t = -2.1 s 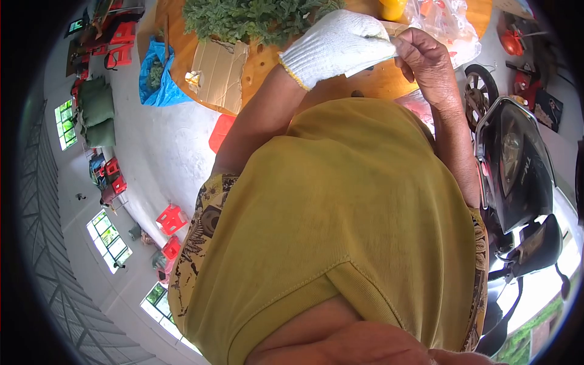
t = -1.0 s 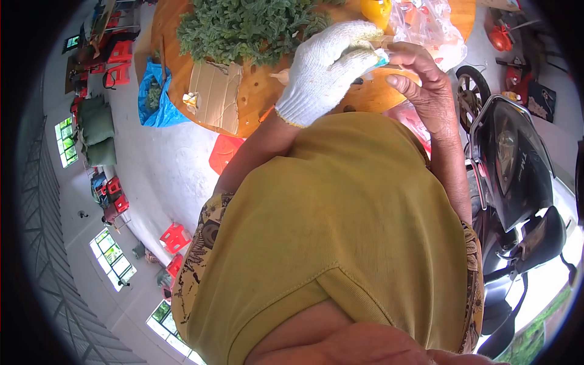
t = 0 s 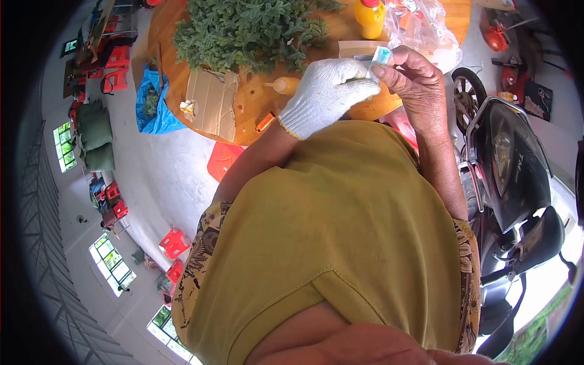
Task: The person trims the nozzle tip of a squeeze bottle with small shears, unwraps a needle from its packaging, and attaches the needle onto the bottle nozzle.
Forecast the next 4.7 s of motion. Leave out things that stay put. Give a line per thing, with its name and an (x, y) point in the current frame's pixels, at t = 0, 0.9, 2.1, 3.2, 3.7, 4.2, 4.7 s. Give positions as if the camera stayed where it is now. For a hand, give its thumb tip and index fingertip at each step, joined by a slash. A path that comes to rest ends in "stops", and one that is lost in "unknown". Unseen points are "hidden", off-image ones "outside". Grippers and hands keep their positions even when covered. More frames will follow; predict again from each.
needle with green hub: (383, 56) (386, 46) (292, 46) (276, 55) (286, 57) (298, 64) (291, 59)
white needle wrapper: (381, 57) (381, 62) (376, 77) hidden hidden hidden hidden
clear plastic needle cap: hidden hidden (303, 52) (297, 58) (312, 59) (316, 65) (321, 64)
left hand: (371, 89)/(368, 83) (354, 68)/(353, 57) (274, 39)/(282, 32) (257, 52)/(265, 44) (267, 61)/(277, 46) (285, 67)/(288, 56) (278, 57)/(280, 51)
right hand: (377, 71)/(379, 61) (377, 63)/(376, 56) (379, 82)/(377, 84) (289, 82)/(293, 62) (311, 70)/(313, 65) (314, 75)/(317, 67) (318, 71)/(324, 67)

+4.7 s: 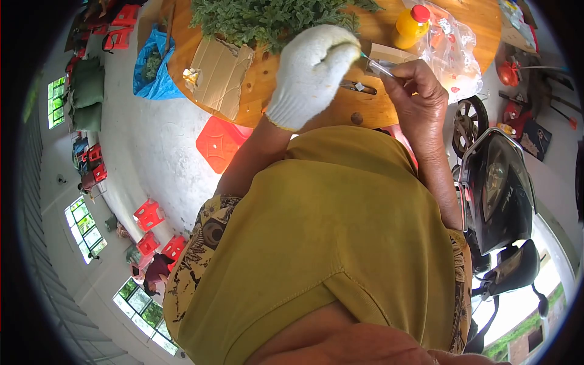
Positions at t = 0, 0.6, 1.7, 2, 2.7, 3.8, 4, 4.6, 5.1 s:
needle with green hub: (365, 57) (348, 41) (365, 65) (387, 81) hidden (399, 90) (397, 90) (409, 87) (396, 70)
clear plastic needle cap: (381, 68) (391, 75) hidden hidden hidden (353, 74) (353, 74) hidden hidden
yellow squeeze bottle with pointed nozzle: (310, 73) (310, 73) (310, 73) (310, 73) (310, 73) (310, 73) (310, 71) (341, 83) (354, 106)
left hand: (352, 50)/(355, 44) (328, 38)/(334, 32) (342, 72)/(349, 60) (365, 94)/(378, 78) (381, 106)/(402, 97) (302, 90)/(283, 58) (315, 82)/(296, 54) (344, 112)/(350, 77) (358, 140)/(367, 114)
right hand: (383, 77)/(391, 76) (394, 85)/(399, 82) (373, 90)/(371, 82) (396, 86)/(385, 76) (410, 94)/(401, 90) (411, 86)/(410, 84) (408, 87)/(407, 84) (429, 83)/(422, 76) (415, 59)/(408, 49)

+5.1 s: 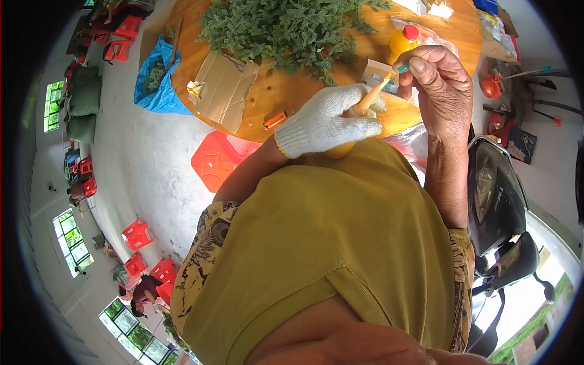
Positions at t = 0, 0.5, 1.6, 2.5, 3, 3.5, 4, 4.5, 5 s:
needle with green hub: (402, 68) hidden (394, 76) (380, 57) (371, 46) (371, 49) (375, 52) (366, 42) (372, 59)
yellow squeeze bottle with pointed nozzle: (356, 117) (355, 116) (357, 119) (348, 125) (349, 96) (353, 70) (359, 70) (339, 123) (339, 132)
left hand: (372, 128)/(377, 110) (374, 129)/(377, 110) (376, 129)/(378, 113) (370, 102)/(379, 95) (368, 84)/(365, 72) (357, 78)/(350, 69) (364, 83)/(359, 72) (361, 78)/(372, 80) (364, 83)/(380, 92)

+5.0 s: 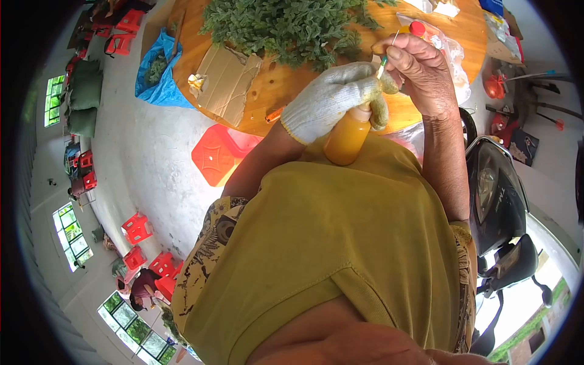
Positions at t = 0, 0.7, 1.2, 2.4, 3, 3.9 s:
needle with green hub: (387, 57) (376, 43) (369, 35) (367, 40) (340, 31) (321, 21)
yellow squeeze bottle with pointed nozzle: (350, 130) (344, 128) (341, 119) (342, 122) (347, 112) (346, 89)
left hand: (379, 81)/(393, 91) (368, 78)/(375, 90) (364, 67)/(372, 78) (360, 71)/(368, 84) (337, 48)/(358, 59) (314, 33)/(329, 27)
right hand: (395, 52)/(384, 45) (370, 47)/(372, 55) (365, 40)/(361, 42) (359, 48)/(362, 54) (372, 80)/(364, 71) (341, 120)/(344, 95)

